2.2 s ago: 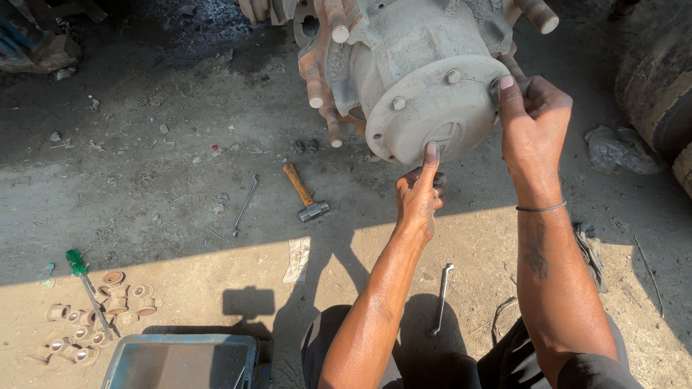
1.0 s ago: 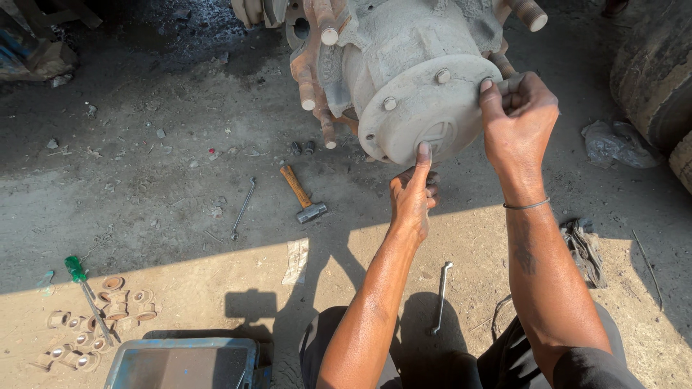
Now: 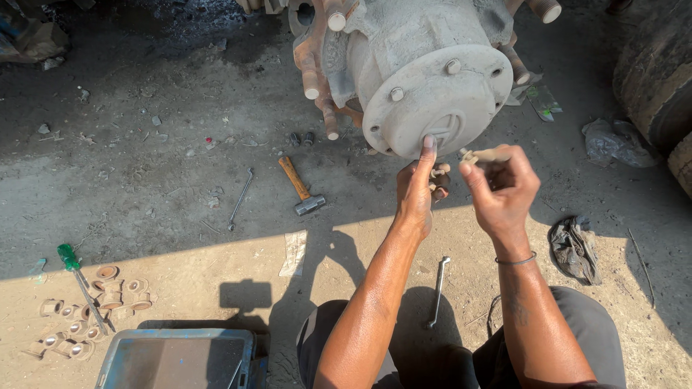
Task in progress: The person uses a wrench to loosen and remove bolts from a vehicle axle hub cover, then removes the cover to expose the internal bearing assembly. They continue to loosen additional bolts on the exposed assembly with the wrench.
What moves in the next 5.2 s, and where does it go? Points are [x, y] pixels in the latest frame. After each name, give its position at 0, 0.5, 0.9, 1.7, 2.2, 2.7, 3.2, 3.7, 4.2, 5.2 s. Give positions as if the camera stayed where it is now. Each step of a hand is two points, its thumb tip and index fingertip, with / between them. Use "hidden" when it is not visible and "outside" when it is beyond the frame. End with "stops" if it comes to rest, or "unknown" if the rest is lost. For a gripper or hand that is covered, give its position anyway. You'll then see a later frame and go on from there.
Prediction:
short hex bolt: [453, 67] [459, 67] [462, 66] [460, 66] [461, 67] [467, 63] [465, 63] [468, 63] [465, 65] [463, 67]
right hand: [465, 161]/[477, 158] [460, 75]/[479, 87] [452, 69]/[478, 80] [451, 79]/[474, 83] [443, 76]/[472, 83] [464, 81]/[475, 87] [460, 81]/[480, 90] [467, 76]/[476, 86] [449, 80]/[481, 85] [460, 78]/[475, 82]

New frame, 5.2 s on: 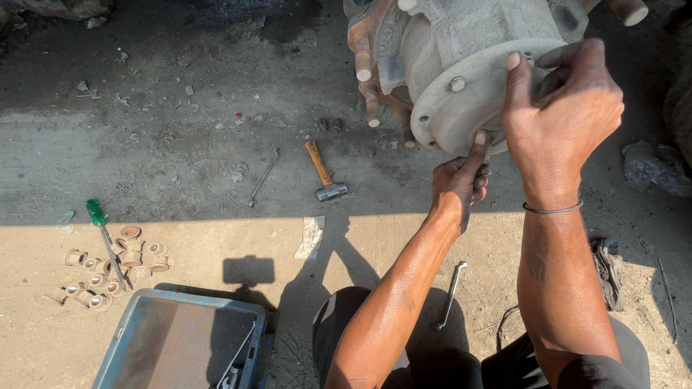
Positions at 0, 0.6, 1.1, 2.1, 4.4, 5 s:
short hex bolt: [527, 62] [525, 64] [538, 74] hidden hidden hidden
short hex bolt: [457, 84] [457, 84] [457, 84] [473, 85] hidden [487, 69]
left hand: [482, 139]/[481, 166] [483, 138]/[482, 167] [484, 140]/[482, 168] [483, 164]/[488, 168] unknown
right hand: [525, 71]/[541, 78] [512, 80]/[546, 73] [526, 92]/[548, 96] [473, 100]/[492, 102] [381, 130]/[388, 113] [483, 91]/[510, 79]

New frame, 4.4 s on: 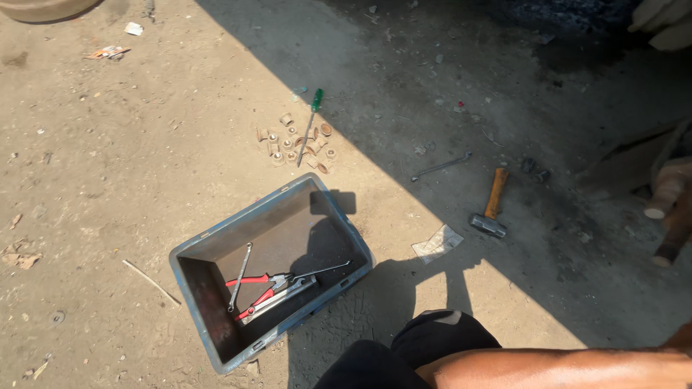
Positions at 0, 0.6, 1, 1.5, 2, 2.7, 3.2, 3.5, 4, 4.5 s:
right hand: [630, 223]/[654, 215] outside outside outside outside outside outside outside outside outside

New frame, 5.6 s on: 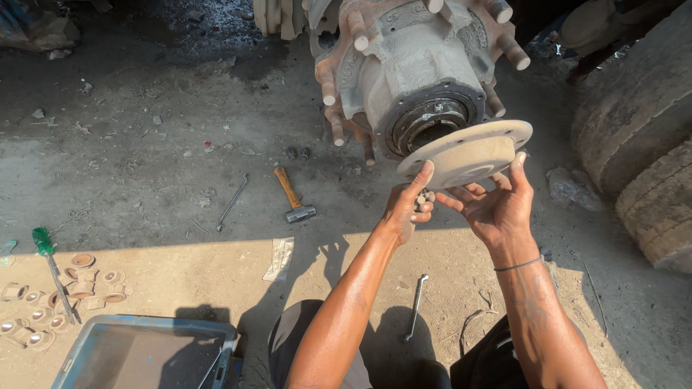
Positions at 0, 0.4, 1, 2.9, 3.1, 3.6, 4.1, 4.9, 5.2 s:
round metal hub cover: [465, 155] [488, 197] [470, 279] stops
handful of hex bolts: [424, 201] [444, 231] hidden hidden [276, 197] outside [122, 382] [158, 341] [158, 341]
left hand: [426, 167]/[433, 185] [461, 205]/[455, 219] [426, 238]/[419, 255] [349, 165]/[359, 175] [270, 188]/[284, 186] outside outside/[99, 379] [233, 263]/[235, 257] [276, 250]/[268, 254]
right hand: [523, 156]/[476, 159] [541, 202]/[495, 202] [545, 279]/[525, 283] [454, 254]/[449, 258] [445, 251]/[441, 255] [434, 245]/[429, 246] [442, 245]/[437, 247] [437, 219]/[426, 229] [347, 244]/[343, 244]

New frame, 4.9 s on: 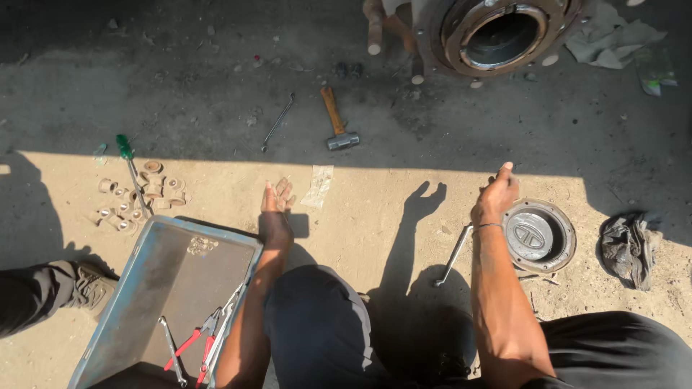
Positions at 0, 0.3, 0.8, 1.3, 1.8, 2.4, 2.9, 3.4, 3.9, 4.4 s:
large silver offset ring wrench: [454, 255] [454, 255] [454, 255] [454, 255] [506, 203] outside outside outside outside outside
left hand: [269, 188]/[276, 182] [317, 179]/[312, 182] [349, 178]/[337, 180] [330, 200]/[332, 208] [335, 113]/[333, 110] [324, 14]/[324, 13] outside outside outside outside
right hand: [502, 164]/[487, 174] [383, 182]/[384, 181] [390, 184]/[388, 180] [467, 249]/[471, 256] [504, 209]/[496, 212] [682, 0]/outside outside outside outside outside/[656, 11]

